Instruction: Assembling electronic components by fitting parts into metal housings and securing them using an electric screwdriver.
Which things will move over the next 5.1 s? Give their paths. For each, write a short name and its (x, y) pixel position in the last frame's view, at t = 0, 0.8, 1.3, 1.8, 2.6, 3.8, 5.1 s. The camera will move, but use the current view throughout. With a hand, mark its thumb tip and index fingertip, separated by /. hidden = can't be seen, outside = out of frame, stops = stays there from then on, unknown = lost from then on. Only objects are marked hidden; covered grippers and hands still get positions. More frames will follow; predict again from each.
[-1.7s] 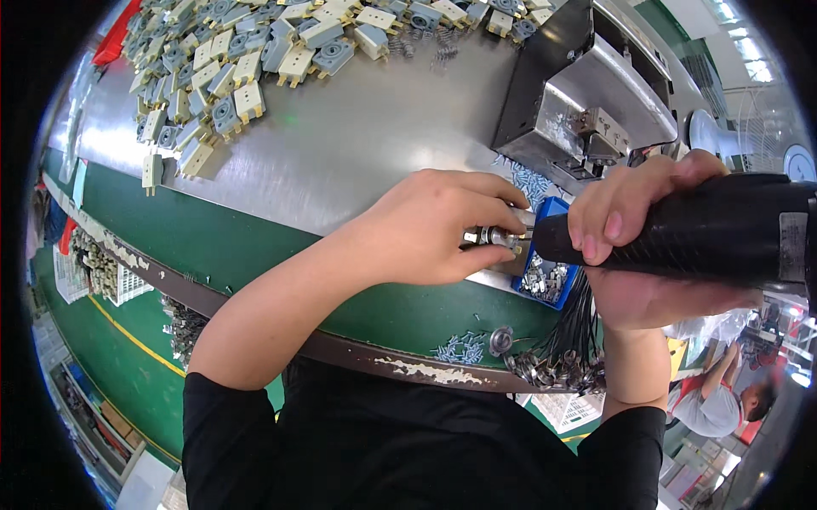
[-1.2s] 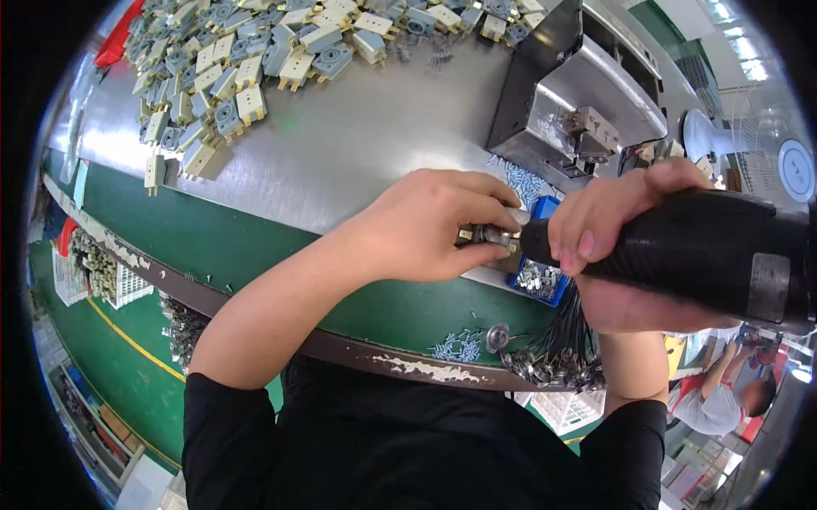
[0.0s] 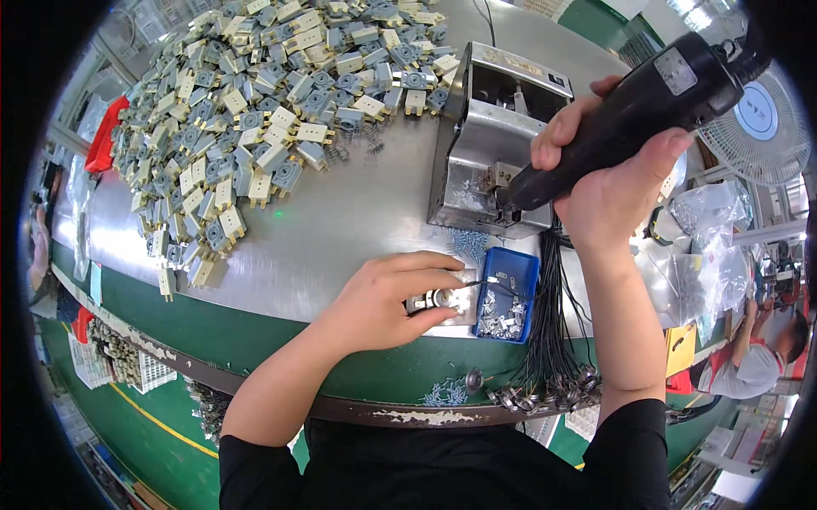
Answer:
black electric screwdriver: (625, 121) (584, 234) (570, 270) (574, 271) (564, 136) stops
thermostat assembly with metal cap and black lead: (431, 301) (414, 321) (411, 319) (406, 317) (435, 334) (521, 325) hidden
round metal disc with black lead: (474, 380) (474, 380) (474, 380) (474, 380) (474, 380) (474, 380) (513, 388)
left hand: (446, 315)/(456, 289) (419, 335)/(416, 314) (422, 336)/(419, 311) (418, 334)/(417, 311) (445, 347)/(448, 328) (493, 356)/(472, 311) (572, 461)/(597, 409)
right hand: (701, 151)/(585, 63) (507, 385)/(409, 172) (497, 430)/(378, 269) (476, 410)/(387, 226) (584, 252)/(561, 207) (551, 303)/(569, 277) (573, 361)/(568, 353)

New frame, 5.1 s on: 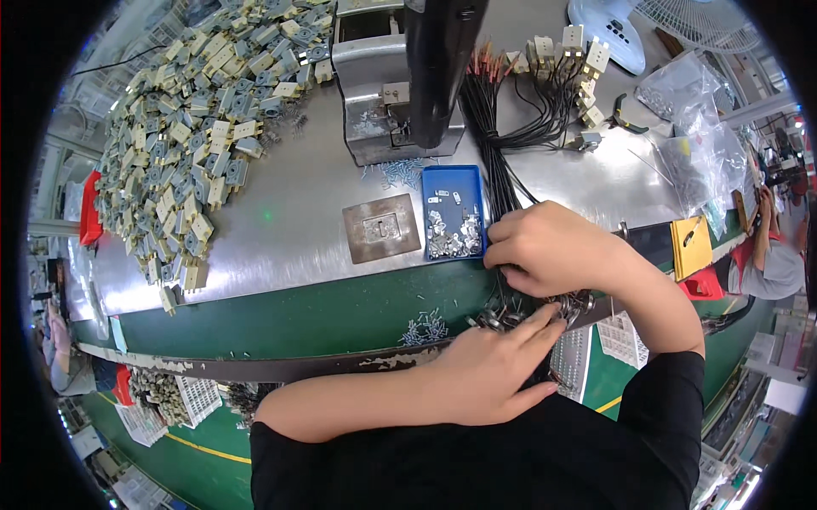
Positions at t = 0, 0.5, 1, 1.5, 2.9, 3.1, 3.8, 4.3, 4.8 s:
round metal disc with black lead: (486, 319) (477, 322) (430, 302) (355, 291) (414, 263) (434, 280) (388, 236) (384, 231) (385, 225)
left hand: (545, 389)/(560, 321) (536, 416)/(553, 364) (450, 333)/(432, 297) (319, 279)/(356, 264) (393, 272)/(391, 243) (400, 285)/(398, 264) (346, 230)/(356, 218) (341, 235)/(349, 211) (340, 226)/(350, 210)
right hand: (517, 271)/(508, 262) (498, 282)/(485, 273) (470, 255)/(454, 246) (403, 262)/(398, 248) (380, 248)/(416, 229) (380, 249)/(420, 232) (376, 231)/(335, 212) (372, 220)/(329, 207) (370, 224)/(334, 197)

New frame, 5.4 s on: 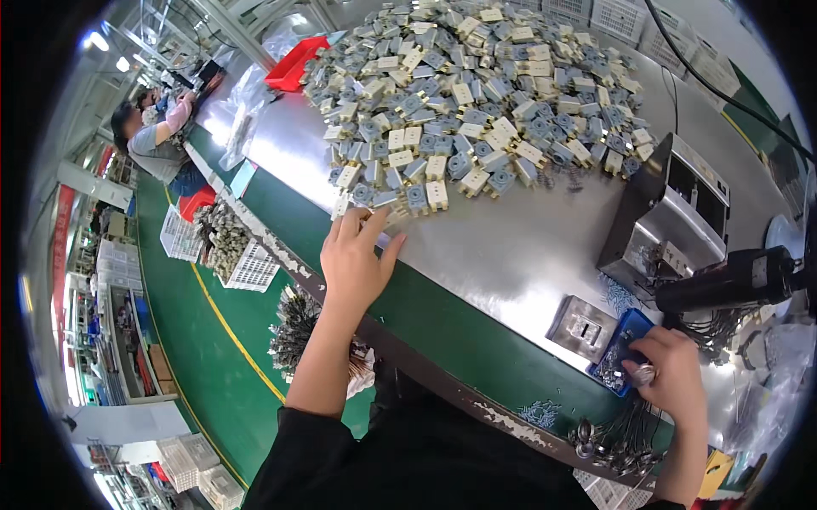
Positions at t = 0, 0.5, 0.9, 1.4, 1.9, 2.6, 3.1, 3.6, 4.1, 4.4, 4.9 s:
round metal disc with black lead: (645, 374) (588, 345) (619, 335) (673, 336) (666, 345) (653, 350) (664, 293) (650, 289) (619, 299) (611, 300) (609, 298)
grey and cream switch housing: (364, 219) (440, 230) (552, 277) (591, 300) (608, 310) (611, 306) (611, 306) (616, 300) (615, 296) (604, 295) (601, 290)
left hand: (401, 237)/(389, 216) (433, 232)/(448, 215) (547, 290)/(553, 247) (588, 314)/(598, 293) (598, 318)/(606, 307) (622, 280)/(625, 273) (603, 311)/(613, 301) (606, 311)/(617, 294) (612, 312)/(624, 285) (606, 314)/(616, 289) (602, 312)/(613, 290)
right hand: (633, 370)/(639, 353) (637, 346)/(636, 335) (648, 343)/(650, 333) (663, 342)/(655, 334) (659, 340)/(657, 332) (663, 359)/(665, 350) (669, 323)/(667, 314) (664, 314)/(658, 301) (640, 307)/(637, 296) (635, 308)/(633, 300) (630, 309)/(627, 299)

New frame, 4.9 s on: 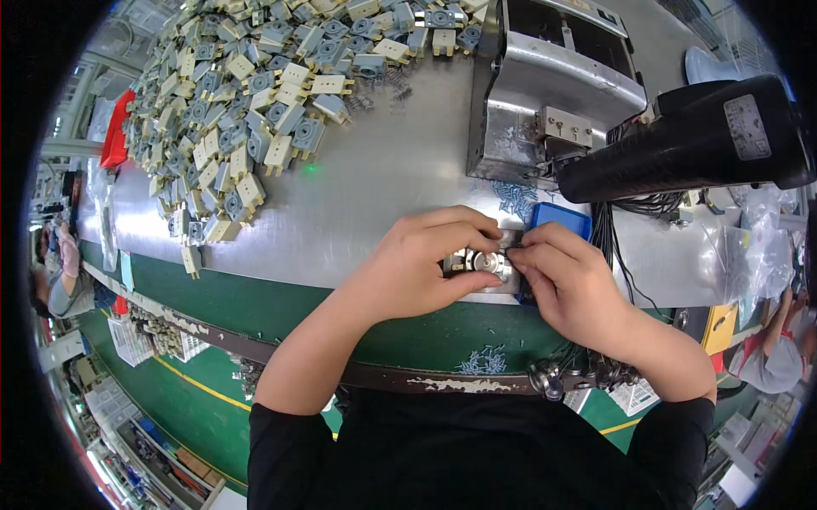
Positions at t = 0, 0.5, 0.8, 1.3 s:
round metal disc with black lead: (489, 263) (484, 266) (475, 275) (477, 277)
grey and cream switch housing: (467, 263) (462, 266) (452, 275) (452, 278)
left hand: (487, 284)/(489, 250) (485, 288)/(486, 257) (478, 294)/(477, 266) (476, 299)/(471, 268)
right hand: (530, 265)/(517, 256) (532, 259)/(515, 250) (513, 264)/(503, 256) (503, 275)/(497, 259)

